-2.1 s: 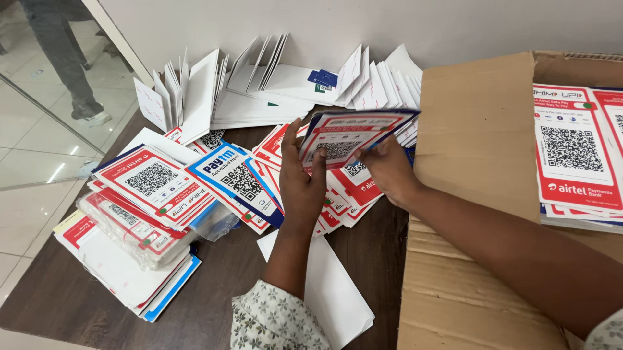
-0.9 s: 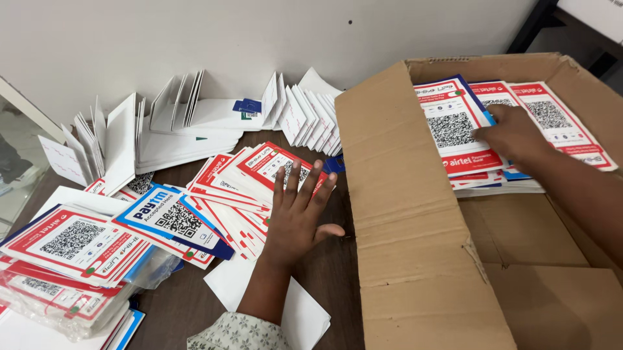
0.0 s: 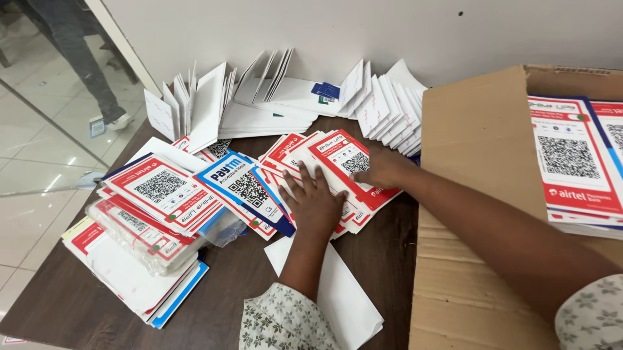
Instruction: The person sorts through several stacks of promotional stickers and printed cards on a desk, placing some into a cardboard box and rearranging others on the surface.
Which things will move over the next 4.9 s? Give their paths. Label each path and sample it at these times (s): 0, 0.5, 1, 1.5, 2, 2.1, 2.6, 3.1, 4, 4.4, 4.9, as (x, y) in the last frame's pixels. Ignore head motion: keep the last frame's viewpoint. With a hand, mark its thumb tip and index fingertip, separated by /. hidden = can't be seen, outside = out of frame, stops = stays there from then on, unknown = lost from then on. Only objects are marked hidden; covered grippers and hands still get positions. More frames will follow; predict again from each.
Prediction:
bunch of red Airtel BHIM UPI QR stickers: (352, 165) (352, 165) (357, 169) (350, 171) (324, 137) (337, 133) (347, 136) outside outside outside hidden
left hand: (346, 192)/(312, 165) (349, 194)/(324, 167) (354, 203)/(336, 170) (346, 190)/(324, 159) (306, 160)/(309, 146) (312, 159)/(314, 146) (326, 161)/(324, 151) (382, 189)/(361, 144) (391, 200)/(371, 148) (371, 182)/(337, 137) (342, 194)/(297, 168)
right hand: (354, 184)/(374, 159) (355, 187)/(378, 161) (350, 201)/(375, 159) (357, 182)/(364, 175) (340, 159)/(357, 118) (347, 155)/(350, 121) (359, 150)/(349, 132) outside outside (407, 164)/(404, 152) (346, 181)/(368, 149)

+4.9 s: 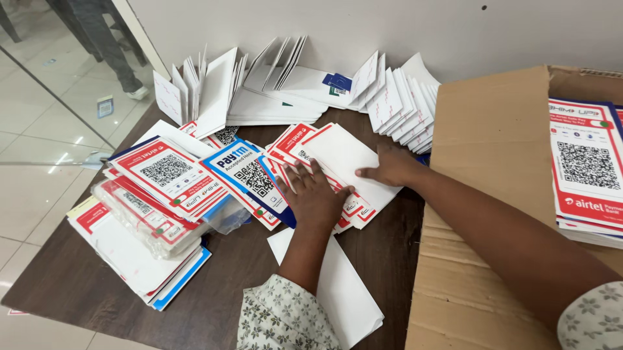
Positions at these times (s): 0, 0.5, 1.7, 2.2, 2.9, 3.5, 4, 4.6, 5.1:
bunch of white-backed red Airtel QR stickers: (349, 165) (360, 170) (341, 129) (350, 137) (337, 139) (352, 145) (337, 134) outside outside
left hand: (353, 187)/(308, 159) (362, 193)/(319, 162) (294, 146)/(302, 149) (322, 146)/(331, 144) (312, 151)/(326, 145) (332, 148)/(328, 137) (315, 144)/(324, 136) (445, 208)/(436, 163) outside
right hand: (357, 174)/(381, 144) (367, 165)/(373, 154) (382, 125)/(387, 122) (377, 131)/(377, 130) (336, 186)/(327, 159) (356, 161)/(353, 147) (363, 153)/(357, 142) outside outside

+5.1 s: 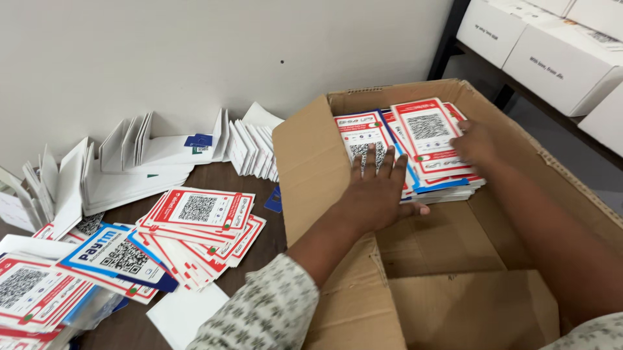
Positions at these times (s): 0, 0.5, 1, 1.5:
bunch of red Airtel BHIM UPI QR stickers: (459, 122) (492, 121) (505, 140) (487, 123)
left hand: (428, 212)/(403, 155) (425, 203)/(426, 159) (422, 198)/(414, 152) (423, 202)/(425, 155)
right hand: (451, 141)/(460, 124) (449, 142)/(454, 133) (428, 140)/(448, 122) (458, 139)/(480, 123)

